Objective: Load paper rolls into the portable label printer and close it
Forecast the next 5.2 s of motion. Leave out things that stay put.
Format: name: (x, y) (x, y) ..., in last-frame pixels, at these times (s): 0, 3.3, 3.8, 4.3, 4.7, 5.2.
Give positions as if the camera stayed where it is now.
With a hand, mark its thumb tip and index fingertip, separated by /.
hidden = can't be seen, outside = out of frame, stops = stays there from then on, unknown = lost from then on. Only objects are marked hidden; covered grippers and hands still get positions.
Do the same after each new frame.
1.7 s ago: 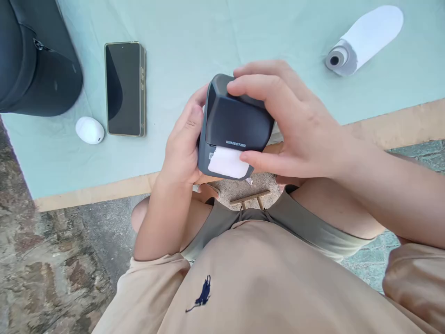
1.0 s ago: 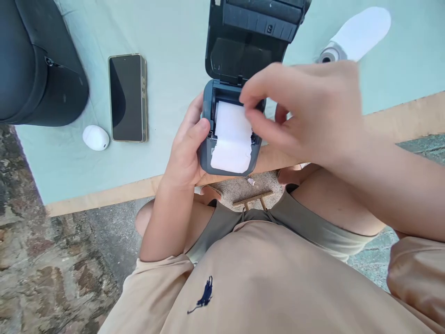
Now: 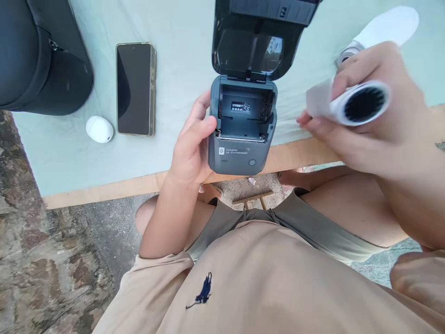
white paper roll with wide black core: (350, 102) (299, 108) stops
white paper roll with narrow core: (352, 52) hidden hidden hidden (257, 96) (246, 111)

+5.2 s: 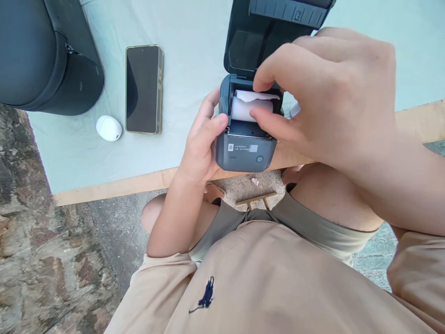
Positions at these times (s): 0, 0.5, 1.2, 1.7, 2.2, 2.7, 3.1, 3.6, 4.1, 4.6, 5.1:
white paper roll with narrow core: (252, 107) (247, 118) (252, 123) (251, 124) (250, 148) (247, 155) (244, 155) (247, 142) (250, 116) (246, 122) outside
left hand: (226, 103)/(235, 88) (232, 114)/(235, 89) (233, 112)/(236, 89) (245, 143)/(234, 87) (246, 151)/(238, 93) (242, 112)/(245, 100) (212, 96)/(242, 98) (210, 96)/(238, 94) (230, 99)/(244, 87) (230, 102)/(241, 93) (230, 101)/(243, 86)
right hand: (258, 101)/(268, 93) (265, 137)/(257, 139) (253, 152)/(255, 146) unknown

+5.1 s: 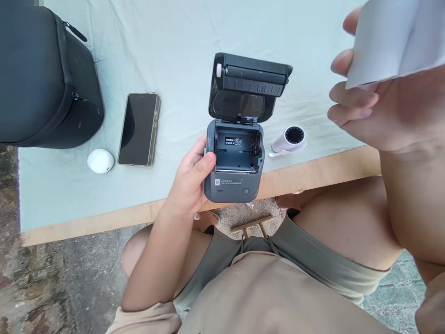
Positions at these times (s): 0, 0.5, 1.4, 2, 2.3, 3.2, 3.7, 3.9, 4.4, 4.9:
white paper roll with wide black core: (289, 140) (289, 140) (291, 136) (254, 144) (238, 139) (239, 159) (238, 180) (235, 186) (236, 186) (231, 187)
white paper roll with narrow core: (400, 39) (326, 90) stops
left hand: (215, 145)/(228, 130) (216, 144)/(232, 132) (217, 139)/(232, 131) (218, 142)/(226, 143) (218, 143)/(230, 141) (234, 179)/(227, 132) (235, 184)/(226, 141) (219, 162)/(224, 133) (201, 137)/(229, 134) (200, 139)/(221, 137)
right hand: (405, 4)/(320, 49) (308, 111)/(320, 79) (284, 153)/(286, 108) (261, 144)/(247, 140) (237, 140)/(243, 139) unknown

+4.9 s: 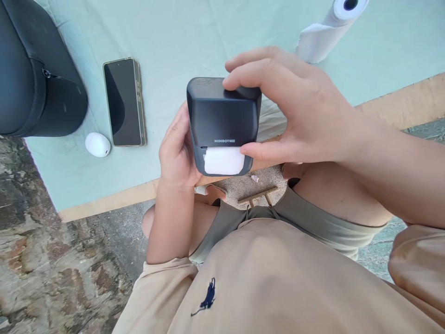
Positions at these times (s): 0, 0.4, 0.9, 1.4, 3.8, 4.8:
white paper roll with wide black core: (224, 158) (226, 118) (227, 120) (248, 91) hidden hidden
white paper roll with narrow core: (336, 24) (336, 24) (336, 24) hidden (231, 92) (223, 122)
left hand: (183, 106)/(207, 102) (206, 120)/(214, 99) (208, 121)/(213, 96) (196, 115)/(211, 106) (199, 114)/(215, 98) (218, 132)/(213, 103)
right hand: (238, 148)/(220, 94) (262, 58)/(250, 62) (230, 108)/(232, 100) (254, 103)/(240, 71) (211, 91)/(217, 78) (235, 158)/(240, 154)

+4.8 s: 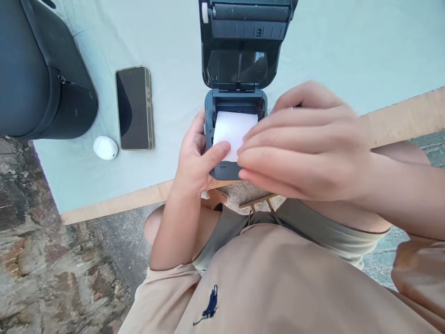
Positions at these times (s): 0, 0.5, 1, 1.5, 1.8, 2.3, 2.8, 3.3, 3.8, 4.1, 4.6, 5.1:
dark portable label printer: (235, 135) (237, 135) (238, 135) (239, 137) (239, 136) (239, 140) (238, 139) (238, 139) (239, 121) (243, 122) (243, 126) (244, 128)
white paper roll with narrow core: (235, 130) (239, 134) (240, 135) (240, 136) (240, 161) (238, 173) (238, 171) (240, 175) (238, 165) (245, 157) (242, 160) (247, 120)
left hand: (228, 139)/(222, 111) (233, 143)/(224, 110) (234, 145)/(220, 102) (230, 177)/(219, 107) (225, 170)/(217, 110) (220, 142)/(228, 110) (219, 144)/(224, 106) (195, 138)/(222, 107) (168, 100)/(254, 100) (181, 97)/(256, 99) (182, 97)/(245, 98) (199, 119)/(241, 115)
right hand: (245, 165)/(249, 161) (262, 168)/(262, 167) (266, 153)/(249, 143) (290, 116)/(265, 81) (278, 130)/(265, 116) (257, 157)/(243, 123) (251, 154)/(240, 120) (271, 143)/(251, 87) (279, 145)/(257, 56) (273, 144)/(255, 67) (267, 149)/(247, 80) (276, 92)/(257, 78)

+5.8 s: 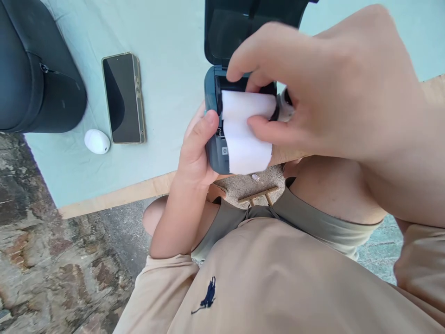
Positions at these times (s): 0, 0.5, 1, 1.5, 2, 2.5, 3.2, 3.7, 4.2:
white paper roll with wide black core: (286, 104) (286, 104) (286, 104) (286, 104) (328, 80) (301, 86) (238, 109) (243, 121) (249, 121)
white paper roll with narrow core: (248, 110) (274, 91) (308, 64) (354, 29) stops
left hand: (195, 97)/(233, 86) (200, 92)/(246, 83) (203, 97)/(238, 84) (199, 85)/(243, 92) (193, 81)/(248, 91) (200, 82)/(244, 72) (204, 93)/(238, 98) (234, 135)/(218, 81) (243, 143)/(221, 81)

